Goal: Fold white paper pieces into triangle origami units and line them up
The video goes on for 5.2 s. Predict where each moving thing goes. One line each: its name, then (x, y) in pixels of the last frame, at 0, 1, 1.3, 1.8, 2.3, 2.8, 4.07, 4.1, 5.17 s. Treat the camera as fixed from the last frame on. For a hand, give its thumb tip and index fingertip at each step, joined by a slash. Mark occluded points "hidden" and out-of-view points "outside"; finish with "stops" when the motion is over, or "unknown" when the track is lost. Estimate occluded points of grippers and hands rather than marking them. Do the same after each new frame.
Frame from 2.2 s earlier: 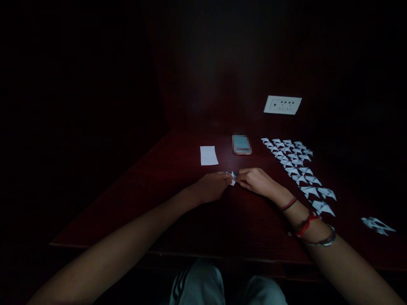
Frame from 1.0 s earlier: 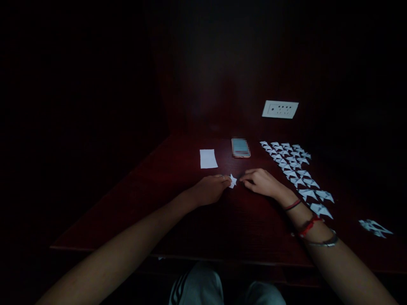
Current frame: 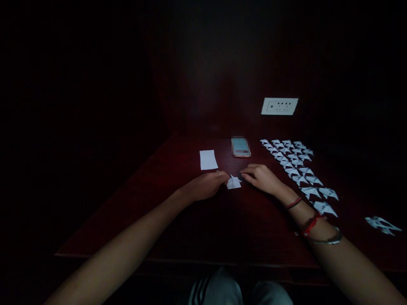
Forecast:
left hand: (221, 183)/(231, 184) (231, 188)/(229, 179) (231, 188)/(231, 177) (228, 196)/(235, 190) (226, 195)/(235, 192) (228, 193)/(236, 189) (226, 195)/(239, 190) (226, 195)/(239, 191) (222, 193)/(238, 192)
right hand: (244, 175)/(239, 175) (238, 184)/(235, 177) (238, 181)/(237, 180) (245, 190)/(236, 190) (243, 186)/(237, 185) (241, 195)/(235, 191) (241, 186)/(237, 189) stops

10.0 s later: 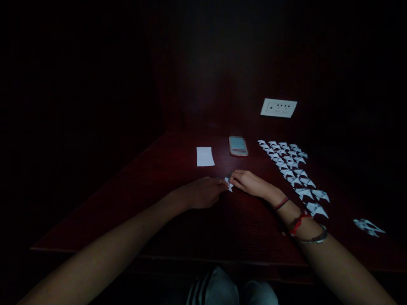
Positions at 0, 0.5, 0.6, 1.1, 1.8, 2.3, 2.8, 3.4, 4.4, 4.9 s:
folded white origami piece: (229, 184) (229, 184) (229, 184) (228, 182) (227, 182) (229, 182) (235, 183) (237, 184) (238, 187) (239, 188)
left hand: (220, 195)/(233, 190) (219, 194)/(234, 191) (219, 194)/(234, 191) (213, 187)/(230, 189) (213, 184)/(227, 188) (213, 184)/(227, 188) (221, 186)/(236, 188) (223, 189)/(235, 189) (226, 192)/(238, 189) (227, 193)/(239, 188)
right hand: (231, 182)/(233, 185) (232, 182)/(231, 183) (234, 183)/(232, 183) (239, 189)/(229, 190) (238, 190)/(229, 190) (242, 188)/(236, 190) (238, 180)/(235, 179) (239, 180)/(236, 179) (242, 187)/(236, 188) (245, 187)/(239, 190)

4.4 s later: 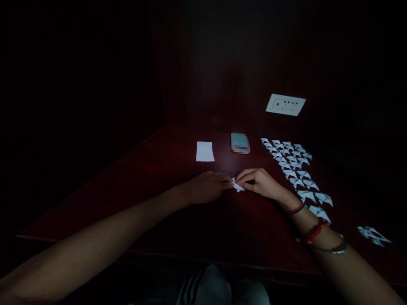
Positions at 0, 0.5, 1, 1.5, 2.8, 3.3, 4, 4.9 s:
left hand: (225, 190)/(237, 187) (226, 190)/(238, 186) (226, 189)/(238, 186) (226, 188)/(239, 183) (225, 178)/(234, 172) (225, 177)/(231, 175) (222, 175)/(229, 176) (219, 172)/(224, 172)
right hand: (242, 185)/(235, 186) (245, 186)/(238, 188) (244, 184)/(235, 185) (248, 188)/(244, 192) (238, 189)/(231, 181) (251, 176)/(240, 174) (242, 182)/(242, 174) (244, 193)/(234, 173)

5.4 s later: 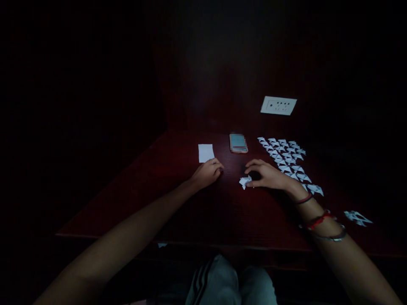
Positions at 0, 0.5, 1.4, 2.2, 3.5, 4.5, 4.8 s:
folded white origami piece: (245, 181) (269, 171) (303, 160) (305, 154) hidden hidden hidden
left hand: (219, 170)/(225, 169) (239, 171)/(245, 170) (280, 155)/(281, 149) (275, 156)/(277, 150) (199, 159)/(201, 155) (201, 159)/(204, 157) (200, 155)/(202, 150)
right hand: (249, 186)/(245, 176) (272, 176)/(268, 169) (306, 164)/(303, 159) (307, 158)/(302, 154) (213, 163)/(212, 159) (214, 161)/(212, 162) (213, 158)/(211, 159)

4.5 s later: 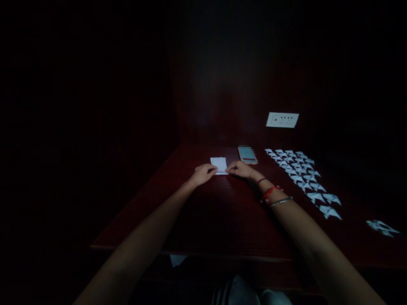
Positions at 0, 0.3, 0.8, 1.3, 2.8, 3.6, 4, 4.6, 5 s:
white paper sheet: (219, 165) (219, 165) (233, 159) (231, 164) (251, 188) stops
left hand: (216, 171)/(218, 169) (215, 167)/(217, 163) (223, 173)/(220, 156) (221, 178)/(222, 156) (239, 193)/(246, 188) (239, 193)/(247, 188) (239, 192)/(247, 187) (239, 191)/(246, 186) (239, 192)/(246, 184)
right hand: (228, 172)/(226, 173) (227, 170)/(225, 171) (241, 159)/(241, 161) (238, 164)/(238, 167) (255, 173)/(253, 168) (257, 169)/(256, 167) (254, 172)/(252, 167) (249, 179)/(246, 167) (251, 177)/(246, 171)

